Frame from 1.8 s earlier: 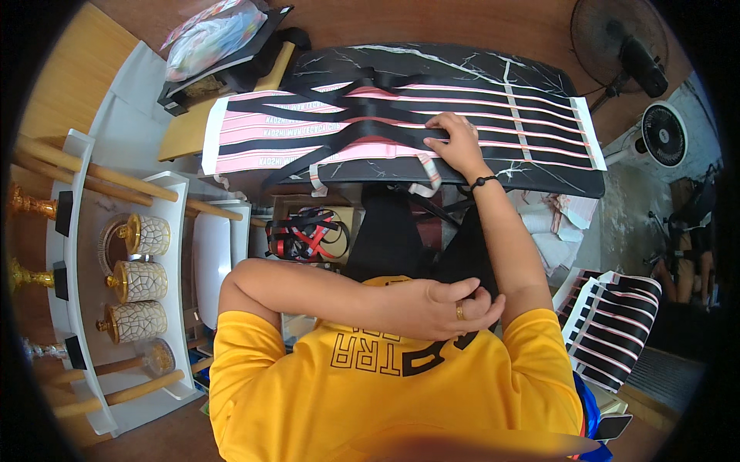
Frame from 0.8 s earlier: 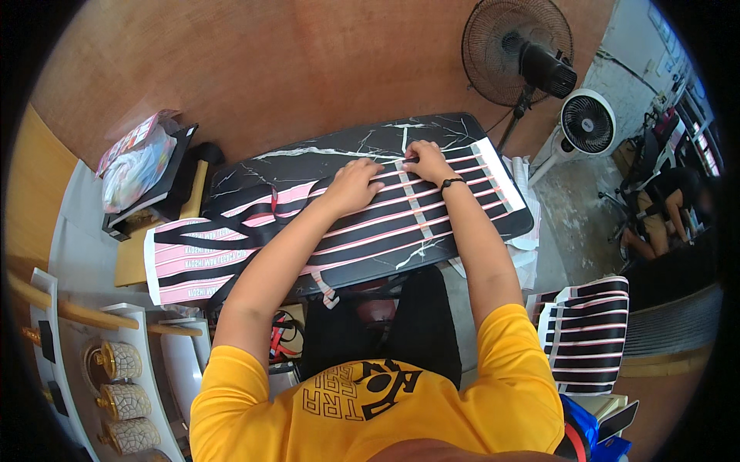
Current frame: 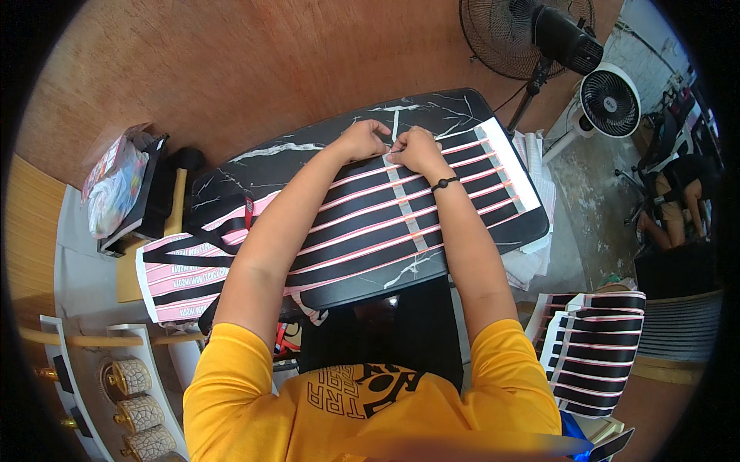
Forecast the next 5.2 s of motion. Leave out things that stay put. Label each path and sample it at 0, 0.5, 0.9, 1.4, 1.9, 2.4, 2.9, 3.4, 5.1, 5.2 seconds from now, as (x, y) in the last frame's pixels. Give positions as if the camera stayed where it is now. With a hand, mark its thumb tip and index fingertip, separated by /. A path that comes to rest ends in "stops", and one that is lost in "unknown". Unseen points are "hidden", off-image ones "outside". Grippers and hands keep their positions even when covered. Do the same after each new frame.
pink-striped tape strip: (405, 206) (404, 207) (407, 212) (407, 212) (406, 210) (405, 211) (407, 220) (412, 226) (380, 277) (379, 276)
left hand: (385, 151)/(385, 134) (387, 151)/(384, 133) (375, 167)/(370, 156) (366, 137)/(367, 128) (381, 159)/(384, 157) (371, 197)/(371, 194) (378, 207)/(373, 205) (397, 247)/(390, 248) (360, 318)/(351, 320) (356, 314)/(347, 317)
right hand: (390, 162)/(396, 153) (394, 161)/(396, 155) (394, 169)/(400, 141) (393, 183)/(397, 138) (401, 171)/(403, 152) (401, 167)/(400, 155) (399, 160)/(398, 156) (406, 166)/(409, 165) (401, 191)/(403, 190) (402, 190)/(403, 189)

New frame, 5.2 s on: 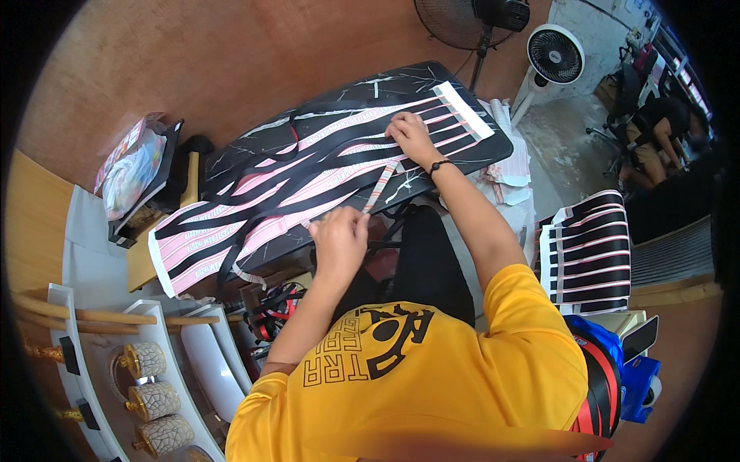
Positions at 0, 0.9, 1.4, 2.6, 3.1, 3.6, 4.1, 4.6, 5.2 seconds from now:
pink-striped tape strip: (380, 187) (427, 216) (407, 187) stops
pink-striped tape strip: (457, 113) (457, 113) (457, 113) hidden hidden hidden (441, 106) stops
left hand: (366, 219)/(358, 224) (439, 286)/(445, 260) (379, 154)/(367, 136) (427, 85)/(422, 88) (422, 92)/(416, 86) (416, 78)/(415, 75) (402, 84)/(416, 77) (422, 94)/(423, 89) (437, 111)/(425, 95)
right hand: (388, 132)/(389, 134) (403, 152)/(404, 146) (431, 118)/(433, 113) (430, 91)/(433, 91) (427, 89)/(433, 89) (426, 97)/(432, 88) (433, 94)/(431, 86) (432, 90)/(433, 93) (432, 92)/(433, 93)

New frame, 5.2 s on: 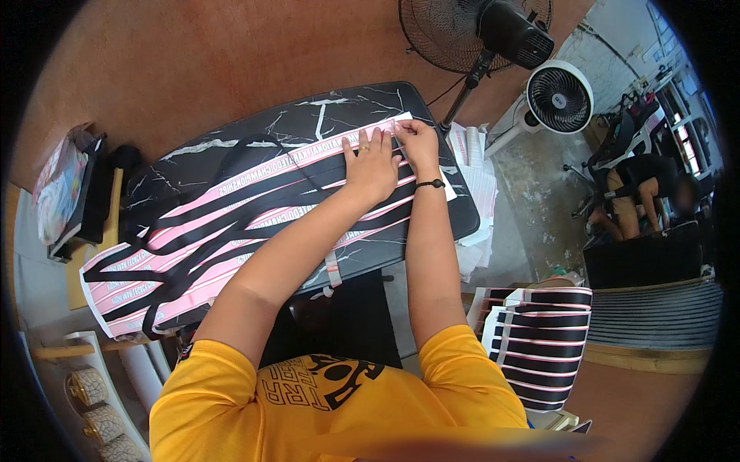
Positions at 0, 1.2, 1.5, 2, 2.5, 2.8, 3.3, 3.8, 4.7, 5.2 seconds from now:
pink-striped tape strip: (405, 156) (419, 166) (425, 175) (429, 177) (432, 177) (436, 179) (446, 182) (450, 188) (464, 211) (454, 197)
left hand: (395, 159)/(384, 134) (400, 164)/(391, 137) (399, 162)/(391, 137) (397, 156)/(394, 150) (395, 153)/(387, 143) (408, 164)/(407, 155) (404, 158)/(398, 150) (419, 179)/(407, 142) (442, 230)/(437, 202) (416, 180)/(408, 177)
right hand: (395, 127)/(397, 127) (410, 140)/(414, 137) (425, 155)/(425, 154) (436, 166)/(436, 162) (456, 182)/(455, 178) (459, 186)/(457, 182) (485, 191)/(483, 186) (497, 202)/(496, 200) (522, 204)/(516, 199) (508, 220)/(503, 219)

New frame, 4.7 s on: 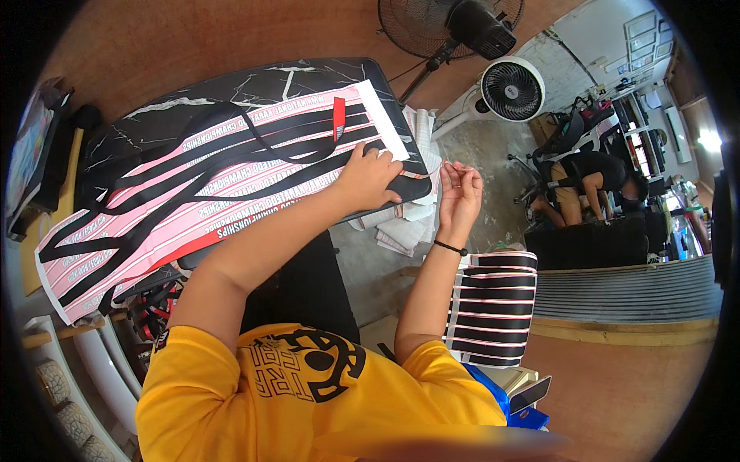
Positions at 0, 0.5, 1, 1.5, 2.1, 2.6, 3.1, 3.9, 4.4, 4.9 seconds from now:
bunch of black and red lanyard straps: (214, 167) (214, 167) (214, 167) (214, 167) (211, 166) (208, 168) (205, 168) (151, 158) (386, 376) (464, 414)
left hand: (396, 193)/(392, 167) (373, 147)/(365, 145) (369, 147)/(363, 143) (348, 165)/(333, 100) (331, 131)/(330, 120) (330, 142)/(322, 124) (340, 142)/(337, 123) (284, 206)/(270, 175) (276, 206)/(274, 177) (280, 195)/(271, 165)
right hand: (472, 173)/(466, 169) (457, 188)/(452, 187) (454, 217)/(450, 214) (414, 215)/(413, 209) (416, 181)/(421, 172) (352, 147)/(350, 137) (360, 125)/(348, 128) outside unknown

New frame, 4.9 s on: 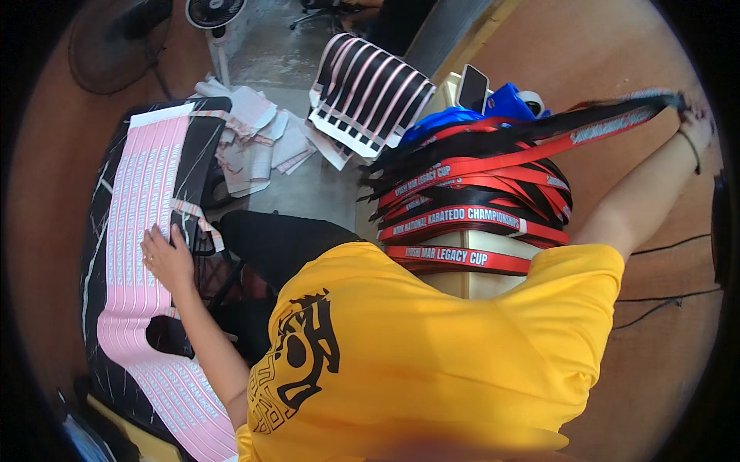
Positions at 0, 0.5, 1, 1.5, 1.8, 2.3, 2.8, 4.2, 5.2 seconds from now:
pink printed transfer paper sheet: (136, 283) (136, 283) (136, 283) (136, 283) (170, 287) (184, 295) (184, 300) (132, 253) (124, 227)
bunch of black and red lanyard straps: (426, 164) (508, 152) (502, 153) (458, 133) stops
left hand: (174, 227)/(153, 226) (169, 229)/(149, 227) (168, 230)/(149, 228) (165, 245)/(146, 238) (154, 382)/(141, 384) (289, 408)/(281, 383) (268, 447)/(266, 446) (190, 279)/(167, 288) (166, 284)/(150, 272)

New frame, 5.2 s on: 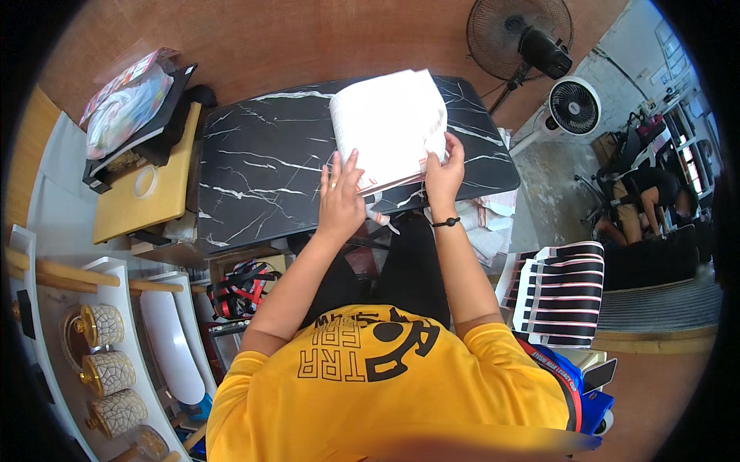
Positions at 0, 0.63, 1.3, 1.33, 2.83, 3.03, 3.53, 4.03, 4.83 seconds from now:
pink printed transfer paper sheet: (390, 129) (386, 144) (476, 170) (491, 181) (511, 194) (511, 194) (511, 194) (511, 194) hidden
paper sheet with taped black straps: (561, 295) (561, 295) (561, 295) (561, 295) (561, 295) (561, 295) (561, 295) (573, 295) (417, 178)
left hand: (355, 190)/(363, 172) (368, 201)/(379, 175) (366, 193)/(367, 160) (369, 194)/(369, 161) (367, 199)/(369, 169) (369, 198)/(368, 170) (369, 198)/(369, 171) (374, 202)/(373, 175) (213, 175)/(249, 164)
right hand: (430, 151)/(444, 132) (426, 123)/(438, 133) (486, 201)/(486, 192) (497, 213)/(495, 206) (451, 299)/(452, 302) (456, 298)/(457, 300) (512, 271)/(521, 256) (537, 260)/(548, 247) (262, 142)/(257, 115)

